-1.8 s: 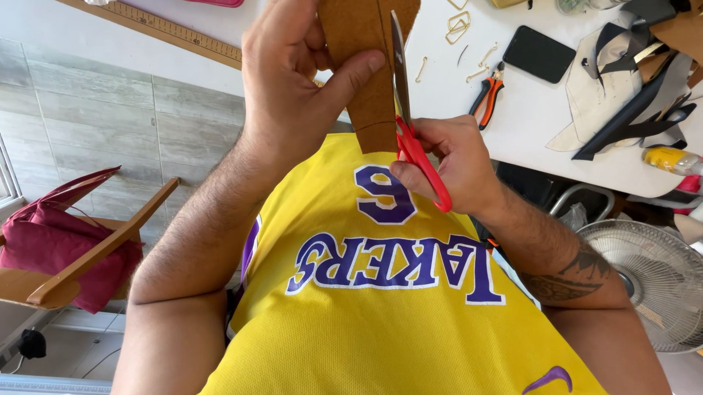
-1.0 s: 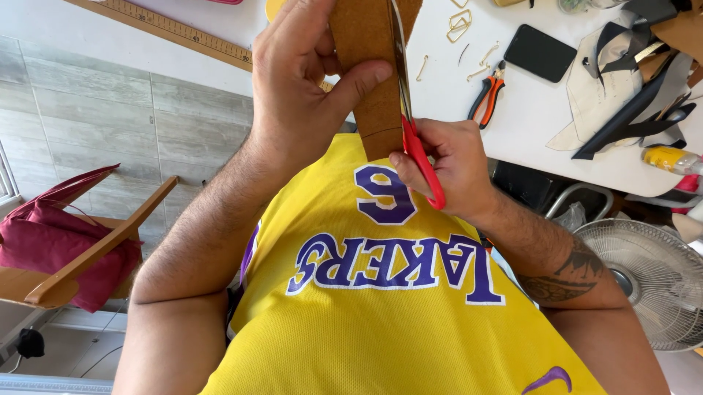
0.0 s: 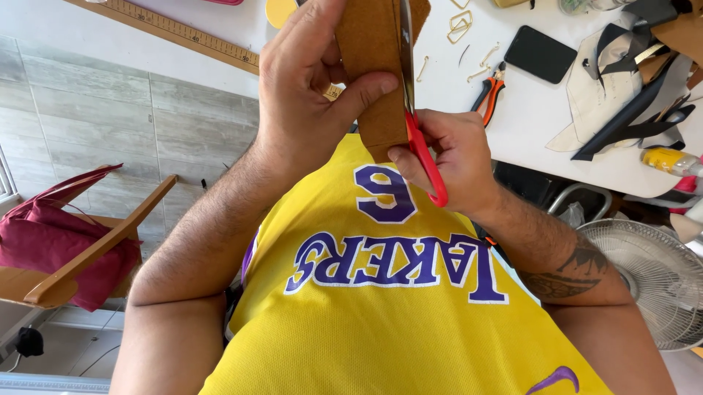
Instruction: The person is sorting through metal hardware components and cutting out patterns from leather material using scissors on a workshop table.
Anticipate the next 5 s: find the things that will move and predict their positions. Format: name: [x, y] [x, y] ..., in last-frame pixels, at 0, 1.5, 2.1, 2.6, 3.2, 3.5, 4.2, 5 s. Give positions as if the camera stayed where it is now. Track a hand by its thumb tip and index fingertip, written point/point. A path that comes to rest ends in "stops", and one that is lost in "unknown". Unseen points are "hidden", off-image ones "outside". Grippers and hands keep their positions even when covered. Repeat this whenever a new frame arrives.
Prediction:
red-handled scissors: [411, 113] [413, 88] [407, 83] [410, 80] [411, 81] stops
brown and gold leather piece: [376, 64] [377, 19] outside outside outside [372, 1] [372, 3] [380, 19]
left hand: [393, 74]/outside [385, 21]/outside outside outside [390, 1]/outside [392, 8]/outside [390, 8]/outside [394, 4]/outside
right hand: [389, 151]/[404, 148] [389, 126]/[403, 125] [390, 122]/[405, 125] [387, 128]/[389, 110] [386, 127]/[389, 108] [389, 123]/[391, 108] [392, 122]/[393, 117] [388, 124]/[389, 109]

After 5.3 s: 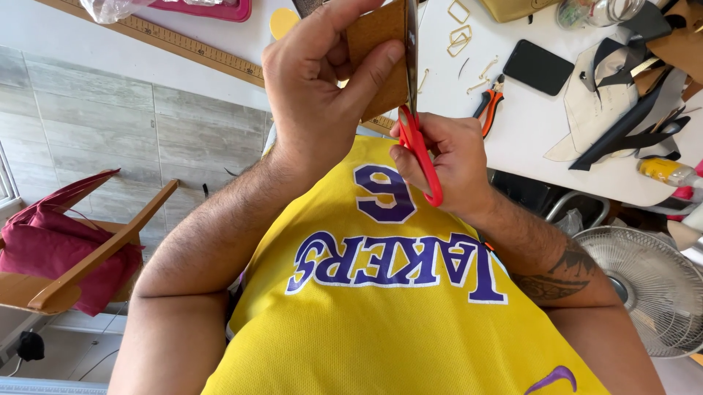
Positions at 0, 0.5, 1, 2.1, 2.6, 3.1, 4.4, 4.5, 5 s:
red-handled scissors: [411, 112] [404, 115] [408, 116] [412, 116] [424, 119] [427, 135] [452, 167] stops
brown and gold leather piece: [380, 57] [379, 68] [386, 81] [390, 102] [399, 109] [403, 121] [431, 133] stops
left hand: [393, 44]/[379, 10] [382, 28]/[377, 31] [383, 44]/[379, 58] [390, 60]/[387, 73] [403, 69]/[400, 82] [417, 91]/[410, 87] [444, 120]/[405, 146] [443, 118]/[403, 145] [428, 114]/[400, 138]
right hand: [391, 147]/[392, 138] [384, 154]/[385, 143] [388, 151]/[389, 140] [386, 152]/[393, 138] [392, 147]/[413, 147] [397, 152]/[411, 155] [432, 192]/[433, 179] stops

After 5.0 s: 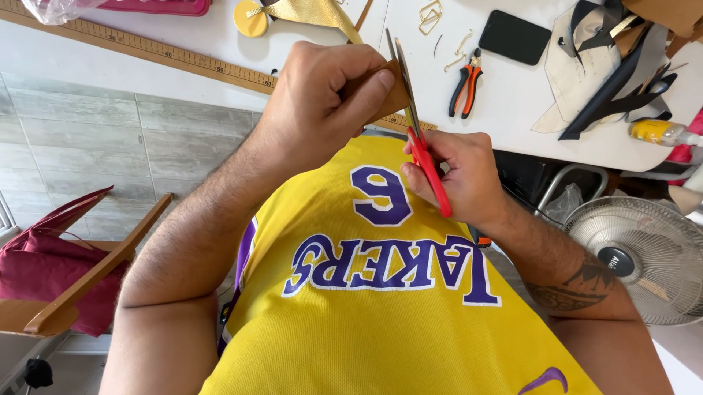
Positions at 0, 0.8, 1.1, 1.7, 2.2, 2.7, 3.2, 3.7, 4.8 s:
red-handled scissors: [415, 129] [414, 123] [442, 80] [446, 99] [440, 55] stops
brown and gold leather piece: [392, 93] [398, 103] [378, 70] [326, 69] [392, 82] [394, 105] [391, 122] [409, 115] [392, 102]
left hand: [382, 74]/[356, 103] [386, 85]/[353, 108] [369, 55]/[364, 83] [324, 66]/[331, 49] [391, 79]/[383, 60] [386, 72]/[404, 85] [395, 99]/[398, 107] [386, 68]/[388, 65] [358, 85]/[367, 70]
right hand: [401, 166]/[406, 153] [392, 157]/[398, 138] [414, 118]/[423, 104] [444, 128]/[461, 102] [419, 84]/[424, 67] [408, 80]/[407, 84] [412, 93]/[411, 88] [403, 103]/[403, 99] [406, 101]/[400, 92]

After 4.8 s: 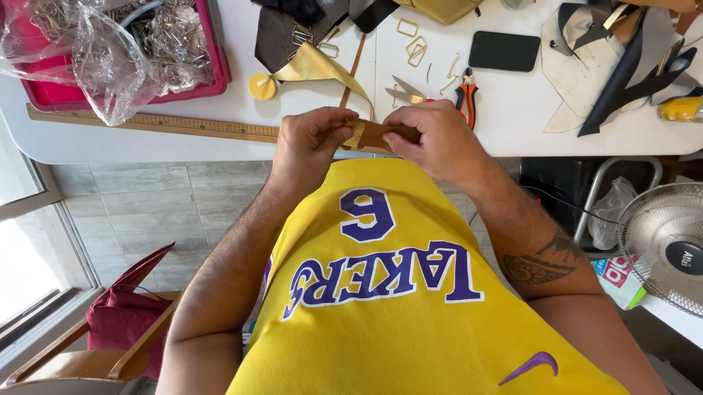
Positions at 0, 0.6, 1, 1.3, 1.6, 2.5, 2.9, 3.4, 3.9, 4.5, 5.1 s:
red-handled scissors: [413, 97] [413, 97] [426, 105] [427, 104] [415, 112] [354, 174] stops
brown and gold leather piece: [377, 136] [363, 116] [301, 119] [322, 122] [308, 114] [331, 142] stops
left hand: [345, 128]/[350, 114] [354, 125]/[356, 106] [295, 112]/[294, 103] [317, 117]/[276, 72] [312, 124]/[302, 105] [343, 134]/[322, 114] [345, 133]/[323, 114] [335, 128]/[321, 121] [340, 131]/[321, 118] [339, 133]/[322, 120] [336, 128]/[322, 114]
right hand: [389, 133]/[383, 126] [377, 126]/[376, 126] [424, 138]/[432, 118] [431, 129]/[445, 99] [421, 141]/[425, 119] [352, 201]/[363, 185] [353, 197]/[366, 182] [351, 202]/[367, 192] stops

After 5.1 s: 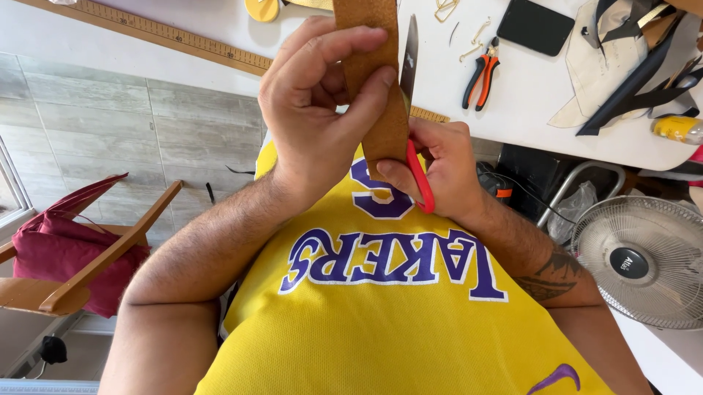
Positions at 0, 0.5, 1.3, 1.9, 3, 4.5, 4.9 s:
red-handled scissors: [409, 127] [410, 121] [408, 111] [404, 107] [496, 47] [470, 115] [487, 95]
brown and gold leather piece: [376, 77] [377, 68] [373, 51] [364, 44] [401, 78] [374, 54] [393, 58]
left hand: [384, 66]/[377, 41] [386, 63]/[372, 45] [382, 49]/[366, 22] [377, 40]/[358, 12] [376, 80]/[349, 1] [376, 67]/[357, 13] [393, 90]/[392, 36]
right hand: [376, 163]/[388, 153] [377, 155]/[394, 148] [377, 140]/[385, 137] [375, 135]/[390, 140] [421, 92]/[444, 50] [407, 138]/[457, 75] [419, 121]/[455, 76]

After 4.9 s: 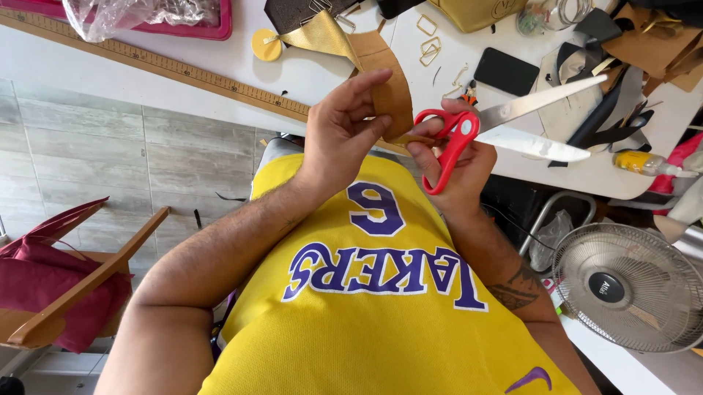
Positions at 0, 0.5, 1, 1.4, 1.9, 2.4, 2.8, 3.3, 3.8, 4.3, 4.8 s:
red-handled scissors: [469, 126] [468, 118] [448, 98] [487, 99] [499, 100] [497, 100] [418, 170] [407, 143] stops
brown and gold leather piece: [388, 93] [397, 105] [405, 123] [420, 117] [424, 115] [420, 114] [363, 89] [382, 103] [380, 101] [379, 99] [378, 95]
left hand: [388, 120]/[387, 75] [395, 131]/[395, 70] [377, 142]/[404, 57] [410, 141]/[385, 66] [391, 127]/[386, 101] [387, 126]/[386, 117] [362, 94]/[358, 80] [384, 104]/[379, 98] [386, 102]/[376, 93] [383, 99]/[376, 92] [383, 97]/[377, 84]
right hand: [410, 147]/[441, 110] [410, 131]/[450, 100] [397, 145]/[422, 89] [419, 130]/[456, 89] [435, 125]/[466, 87] [434, 122]/[466, 89] [409, 197]/[405, 176] [395, 178]/[395, 156] [396, 175]/[395, 156] [395, 172]/[398, 160] [398, 170]/[400, 161]

